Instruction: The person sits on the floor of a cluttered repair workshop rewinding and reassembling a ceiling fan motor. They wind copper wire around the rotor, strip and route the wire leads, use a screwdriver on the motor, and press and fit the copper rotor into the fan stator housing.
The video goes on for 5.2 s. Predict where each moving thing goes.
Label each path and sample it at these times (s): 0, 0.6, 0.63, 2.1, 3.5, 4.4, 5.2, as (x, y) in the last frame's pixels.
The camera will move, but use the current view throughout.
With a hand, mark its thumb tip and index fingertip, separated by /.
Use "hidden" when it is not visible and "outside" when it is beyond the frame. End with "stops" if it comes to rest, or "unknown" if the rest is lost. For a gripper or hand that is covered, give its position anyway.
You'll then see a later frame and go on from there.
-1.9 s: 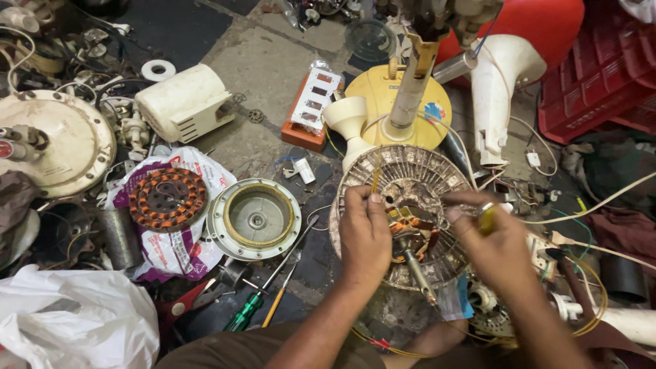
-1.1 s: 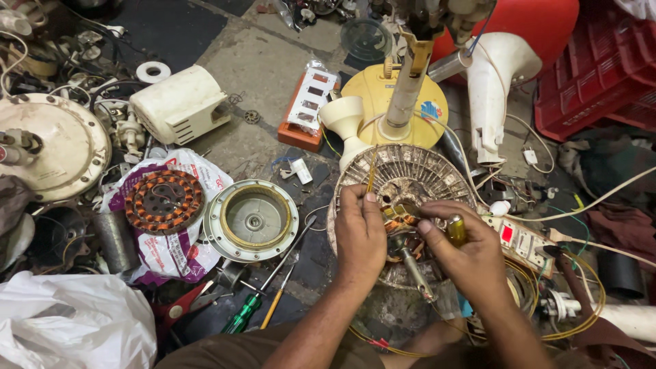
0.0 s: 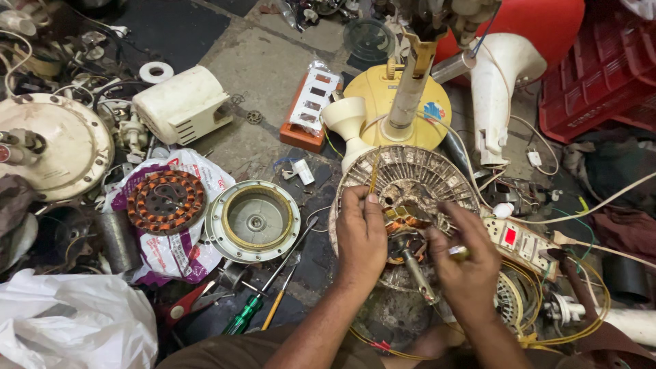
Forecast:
screwdriver with translucent yellow handle: (458, 252) (453, 252) (451, 253) (428, 205) (456, 220) (441, 239) (450, 280)
right hand: (429, 232)/(439, 207) (426, 233)/(432, 217) (426, 232)/(431, 217) (410, 215)/(407, 194) (424, 216)/(426, 212) (423, 223)/(429, 196) (433, 257)/(436, 252)

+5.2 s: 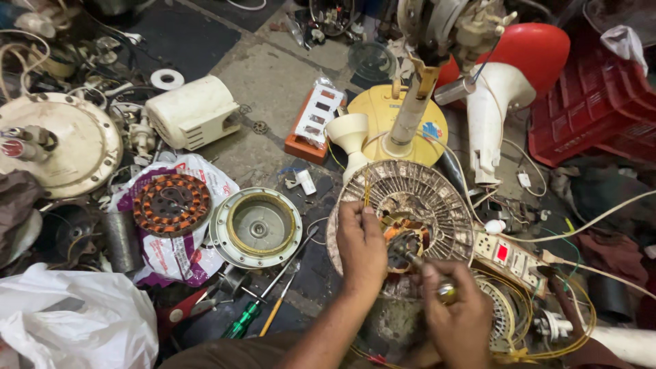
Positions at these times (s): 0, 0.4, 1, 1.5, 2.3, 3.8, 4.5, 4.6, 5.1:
copper-wound fan stator with steel shaft: (403, 242) (401, 237) (370, 229) (357, 214) (377, 211) (382, 251) (369, 248) (376, 244) (382, 236)
screwdriver with translucent yellow handle: (446, 292) (478, 265) (511, 264) (537, 262) hidden (359, 340) stops
left hand: (368, 209)/(367, 209) (369, 214)/(368, 209) (357, 191)/(358, 186) (350, 165)/(352, 165) (367, 159)/(364, 155) (363, 210)/(365, 211) (331, 224)/(318, 220) (337, 237)/(309, 222) (364, 196)/(354, 182)
right hand: (429, 271)/(431, 266) (450, 250)/(441, 245) (442, 237)/(435, 228) (494, 262)/(506, 251) (398, 320)/(388, 280) (402, 237)/(397, 223) (396, 228)/(391, 219) (400, 223)/(395, 212) unknown

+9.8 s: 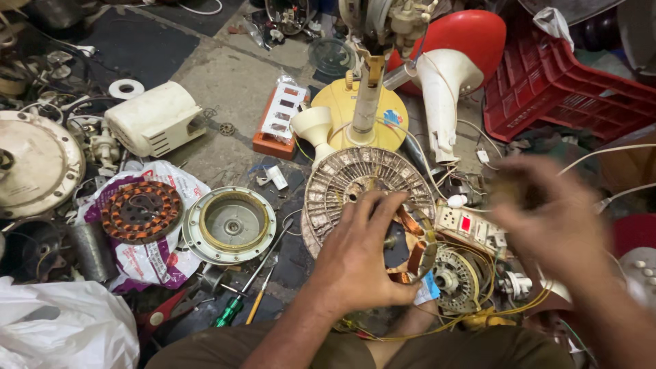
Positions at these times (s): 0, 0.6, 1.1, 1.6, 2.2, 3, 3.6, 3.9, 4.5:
copper-wound fan stator with steel shaft: (408, 244) (405, 235) (401, 229) (401, 232) (404, 234) (404, 240) (408, 244) (410, 246) (408, 241)
small piece of black and tan sandpaper: (510, 191) (446, 221) (478, 227) (445, 219) (538, 194) (557, 181) (460, 208) (454, 216) hidden
left hand: (416, 289)/(400, 190) (406, 273)/(408, 194) (405, 266)/(402, 189) (403, 270)/(404, 191) (412, 275)/(393, 182) (413, 285)/(387, 184) (420, 292)/(392, 188) (418, 294)/(399, 190) (414, 281)/(395, 188)
right hand: (490, 206)/(487, 175) (443, 230)/(440, 206) (473, 223)/(472, 210) (434, 227)/(438, 204) (529, 203)/(534, 181) (562, 171)/(572, 158) (449, 226)/(442, 217) (443, 230)/(438, 218) (549, 189)/(550, 201)

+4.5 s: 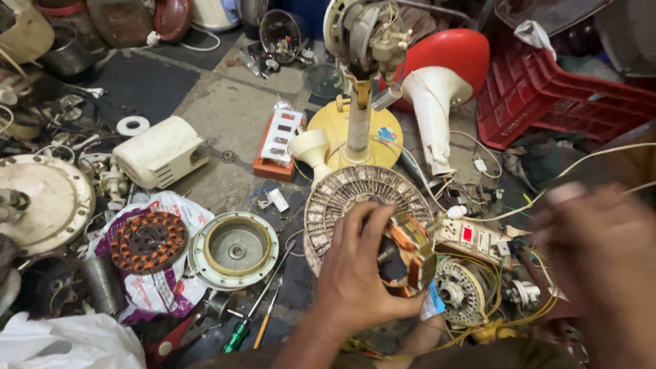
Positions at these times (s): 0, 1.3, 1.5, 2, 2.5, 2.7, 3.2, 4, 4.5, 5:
small piece of black and tan sandpaper: hidden (505, 208) (473, 231) (493, 244) (460, 235) (528, 205) (452, 240) (493, 230) (475, 231) (467, 217)
left hand: (418, 296)/(391, 204) (400, 213)/(383, 160) (385, 217)/(354, 152) (426, 308)/(391, 200) (422, 311)/(401, 206) (416, 303)/(397, 208) (412, 292)/(410, 217) (403, 287)/(402, 216) (419, 299)/(385, 206) (414, 289)/(380, 202)
right hand: (544, 196)/(546, 207) (484, 215)/(480, 218) (463, 232)/(459, 227) (494, 244)/(491, 223) (451, 246)/(446, 225) (509, 217)/(515, 188) (449, 244)/(449, 228) (486, 231)/(490, 211) (483, 239)/(478, 217) (467, 230)/(456, 224)

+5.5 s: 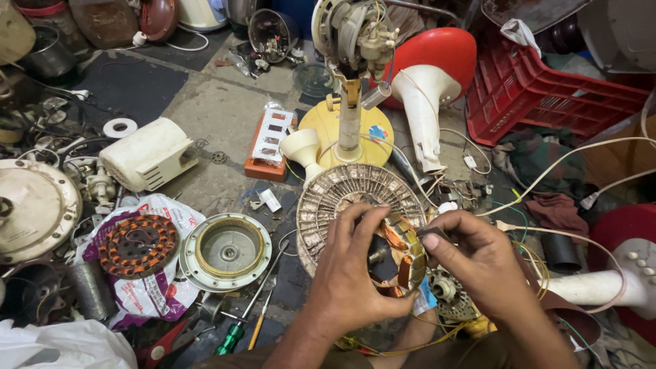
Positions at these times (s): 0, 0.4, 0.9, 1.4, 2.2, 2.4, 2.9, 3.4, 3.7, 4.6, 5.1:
copper-wound fan stator with steel shaft: (397, 256) (397, 256) (416, 271) (402, 265) (400, 266) (404, 266) (405, 267) (412, 272) (413, 275) (411, 275) (406, 271)
small piece of black and tan sandpaper: (435, 234) (538, 198) (453, 241) (585, 180) (465, 232) (459, 226) (490, 224) (504, 197) (471, 231) (461, 232) (495, 233)
left hand: (410, 296)/(383, 206) (412, 302)/(384, 205) (431, 326)/(403, 213) (402, 312)/(407, 231) (397, 299)/(419, 245) (397, 303)/(422, 244) (403, 305)/(414, 237) (413, 314)/(414, 233) (416, 320)/(410, 233) (412, 322)/(402, 231) (419, 310)/(401, 214)
right hand: (431, 241)/(429, 235) (509, 206)/(502, 201) (451, 253)/(447, 237) (570, 186)/(554, 181) (447, 248)/(441, 235) (441, 249)/(426, 228) (474, 240)/(462, 226) (485, 225)/(470, 200) (462, 253)/(454, 243) (446, 248)/(435, 231) (507, 248)/(488, 219)

